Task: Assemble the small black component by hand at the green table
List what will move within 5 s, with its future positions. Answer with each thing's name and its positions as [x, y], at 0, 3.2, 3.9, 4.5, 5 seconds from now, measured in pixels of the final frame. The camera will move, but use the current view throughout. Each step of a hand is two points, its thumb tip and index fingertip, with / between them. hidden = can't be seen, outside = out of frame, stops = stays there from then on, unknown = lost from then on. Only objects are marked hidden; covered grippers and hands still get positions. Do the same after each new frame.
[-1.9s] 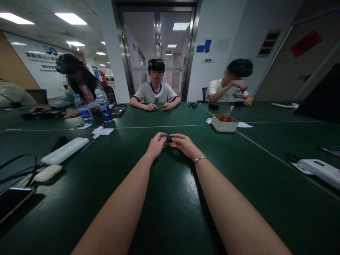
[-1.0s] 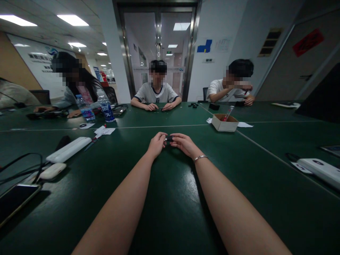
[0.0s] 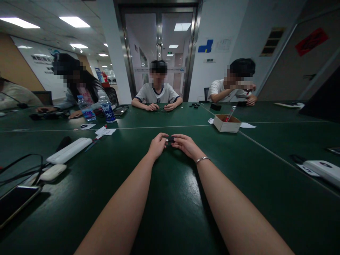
left hand: [164, 139]/[168, 136] [171, 171]/[176, 192] [166, 139]/[169, 141] stops

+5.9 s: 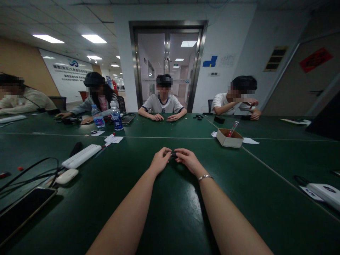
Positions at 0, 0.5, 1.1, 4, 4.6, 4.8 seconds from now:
right hand: [175, 155]/[175, 151] [175, 155]/[175, 151] [174, 156]/[175, 152] [225, 158]/[223, 151] [172, 149]/[175, 146] [173, 148]/[174, 146]

